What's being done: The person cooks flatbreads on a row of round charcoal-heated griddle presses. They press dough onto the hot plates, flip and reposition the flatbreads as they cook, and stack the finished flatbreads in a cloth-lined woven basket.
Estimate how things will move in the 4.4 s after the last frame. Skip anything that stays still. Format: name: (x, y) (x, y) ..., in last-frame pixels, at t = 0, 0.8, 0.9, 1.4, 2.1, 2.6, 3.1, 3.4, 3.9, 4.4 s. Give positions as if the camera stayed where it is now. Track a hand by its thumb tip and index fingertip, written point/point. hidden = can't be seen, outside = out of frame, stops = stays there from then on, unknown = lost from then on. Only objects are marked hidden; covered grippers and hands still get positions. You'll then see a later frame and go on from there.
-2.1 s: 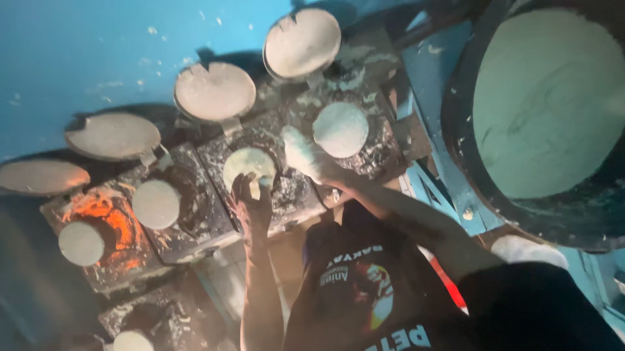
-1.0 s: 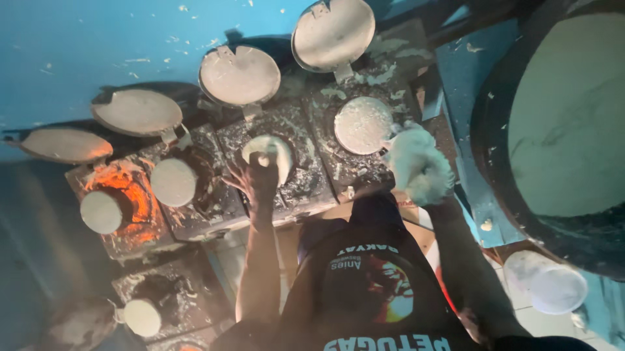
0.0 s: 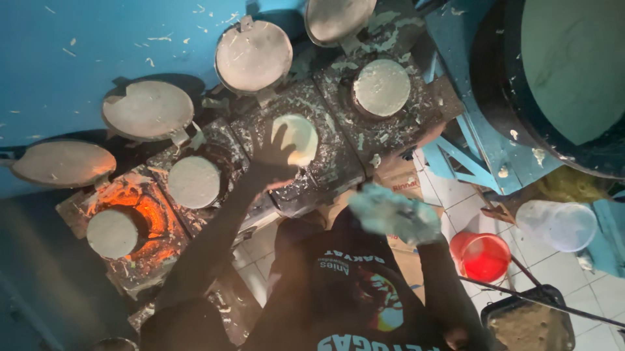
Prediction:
lump of white dough: (393, 214) (387, 162) (360, 147) (302, 136) (295, 152) (313, 115) (368, 137) (428, 167) (450, 200) (475, 192)
stack of thin round flatbreads: (293, 140) (209, 112) (177, 138) (198, 179) (190, 183) stops
left hand: (295, 169)/(293, 148) (199, 142)/(199, 124) (187, 165)/(187, 152) (211, 204)/(207, 191) (257, 193)/(256, 180) (220, 155)/(209, 141) (227, 123)/(226, 117) (243, 116)/(246, 108) (318, 103)/(321, 92) (328, 71)/(331, 66)
right hand: (410, 200)/(376, 184) (397, 139)/(367, 138) (365, 130)/(338, 134) (294, 163)/(297, 143) (292, 178)/(290, 158) (323, 119)/(311, 114) (366, 120)/(343, 129) (436, 153)/(403, 154) (451, 190)/(431, 184) (480, 179)/(456, 179)

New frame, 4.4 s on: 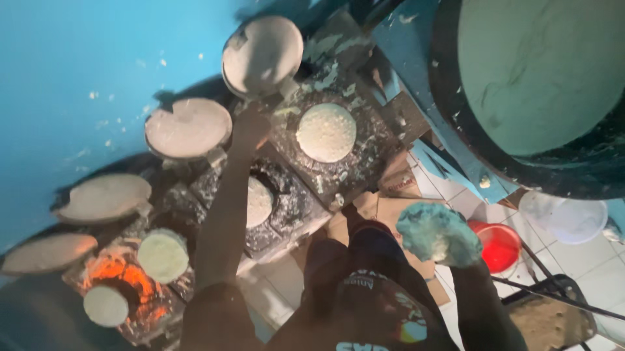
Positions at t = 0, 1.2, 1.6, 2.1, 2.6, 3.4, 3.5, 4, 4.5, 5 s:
lump of white dough: (437, 234) (431, 229) (454, 222) (474, 233) (420, 208) (308, 266) (298, 270) (247, 253) (263, 274) (273, 267)
left hand: (278, 112)/(281, 105) (368, 94)/(374, 85) (361, 80)/(356, 75) (331, 183)/(321, 165) (332, 212)/(330, 192) (120, 238)/(120, 237) (98, 243)/(99, 237) (94, 253)/(93, 247) (111, 241)/(99, 239) (110, 238)/(101, 235)
right hand: (441, 219)/(418, 220) (449, 215)/(430, 201) (472, 221)/(441, 204) (490, 228)/(445, 205) (437, 201)/(397, 182) (310, 254)/(296, 229) (299, 258)/(286, 232) (244, 249)/(236, 222) (257, 260)/(248, 237) (284, 264)/(271, 243)

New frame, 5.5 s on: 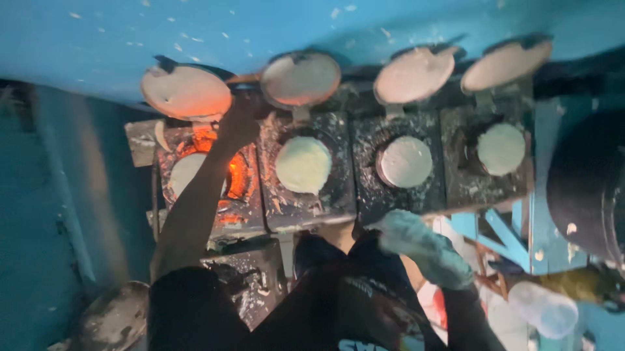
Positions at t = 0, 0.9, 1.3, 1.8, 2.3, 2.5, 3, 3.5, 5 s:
lump of white dough: (422, 247) (433, 210) (354, 164) (300, 142) (297, 166) (306, 159) (301, 149) (324, 136) (197, 172)
stack of thin round flatbreads: (303, 165) (283, 163) (246, 228) (204, 304) (203, 310) (202, 314) (198, 312) (198, 312) (204, 305)
left hand: (258, 121)/(257, 99) (271, 164)/(274, 158) (177, 285)/(167, 272) (227, 324)/(219, 312) (231, 331)/(210, 314) (226, 324)/(200, 305) (227, 190)/(196, 176) (230, 173)/(194, 160) (244, 301)/(223, 302)
right hand: (452, 237)/(431, 222) (435, 195)/(413, 197) (357, 142)/(338, 146) (286, 163)/(289, 143) (290, 187)/(287, 169) (295, 178)/(293, 160) (288, 174)/(286, 157) (322, 133)/(319, 125) (202, 199)/(188, 185)

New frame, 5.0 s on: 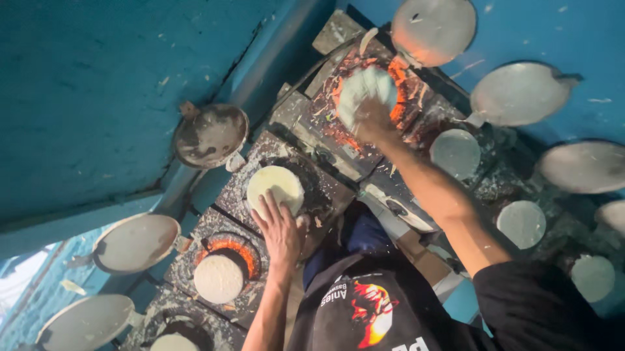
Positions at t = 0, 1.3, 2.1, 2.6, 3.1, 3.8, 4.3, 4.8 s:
lump of white dough: (366, 93) (410, 90) (279, 190) (277, 185) (276, 176) (308, 149) (268, 226) (223, 273)
stack of thin round flatbreads: (274, 192) (272, 187) (215, 280) (219, 275) (216, 278) (220, 275) (137, 349) outside
left hand: (299, 218)/(282, 204) (281, 209)/(270, 197) (239, 296)/(232, 286) (249, 283)/(231, 277) (249, 285)/(229, 274) (257, 265)/(231, 267) outside/(131, 349) outside/(193, 349)
right hand: (347, 114)/(346, 96) (424, 66)/(396, 78) (280, 204)/(270, 184) (273, 196)/(264, 181) (268, 187)/(265, 174) (304, 137)/(298, 137) (252, 212)/(251, 225) (227, 291)/(208, 279)

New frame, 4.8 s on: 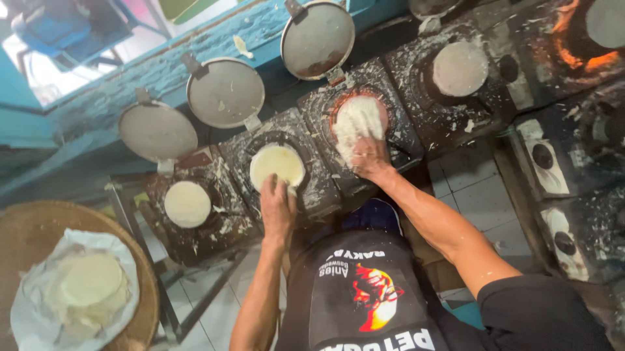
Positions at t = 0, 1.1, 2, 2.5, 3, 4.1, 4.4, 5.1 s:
lump of white dough: (357, 123) (364, 107) (405, 114) (279, 158) (281, 164) (326, 119) (320, 156) (255, 230)
stack of thin round flatbreads: (276, 169) (273, 167) (266, 163) (184, 197) (188, 197) (188, 201) (189, 201) (131, 232)
left hand: (293, 193)/(286, 181) (296, 186)/(282, 181) (263, 178)/(251, 172) (196, 213)/(184, 201) (213, 210)/(199, 203) (212, 227)/(198, 211) (221, 228)/(199, 210) (118, 251)/(122, 239)
right hand: (348, 144)/(341, 121) (348, 116)/(350, 97) (405, 93)/(389, 86) (270, 175)/(266, 164) (272, 186)/(271, 171) (321, 114)/(310, 118) (312, 140)/(299, 144) (266, 209)/(242, 213)

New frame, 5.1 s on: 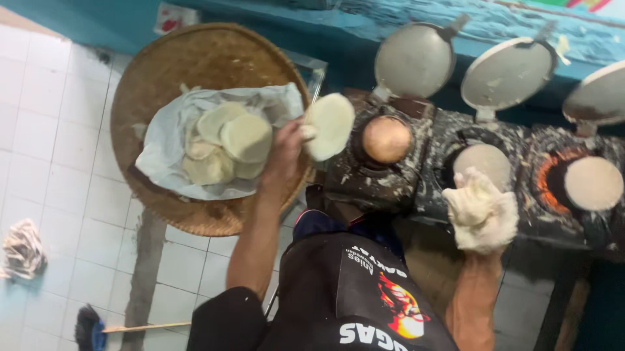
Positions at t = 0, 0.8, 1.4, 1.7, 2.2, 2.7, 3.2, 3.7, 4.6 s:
lump of white dough: (480, 212) (426, 218) (409, 146) (384, 146) (394, 140) (393, 132) (433, 144) (449, 140) outside
stack of thin round flatbreads: (328, 127) (243, 162) stops
left hand: (305, 133)/(310, 125) (230, 164)/(225, 152) (263, 188)/(253, 163) (257, 218)/(247, 195) (248, 221)/(235, 206) (275, 230)/(271, 214) (342, 177)/(339, 159) (321, 220)/(321, 206) (390, 269)/(400, 262)
right hand: (521, 203)/(478, 189) (447, 195)/(420, 187) (399, 139)/(397, 125) (367, 155)/(372, 143) (378, 142)/(379, 125) (374, 138)/(376, 122) (431, 132)/(430, 120) (438, 134)/(437, 121) outside

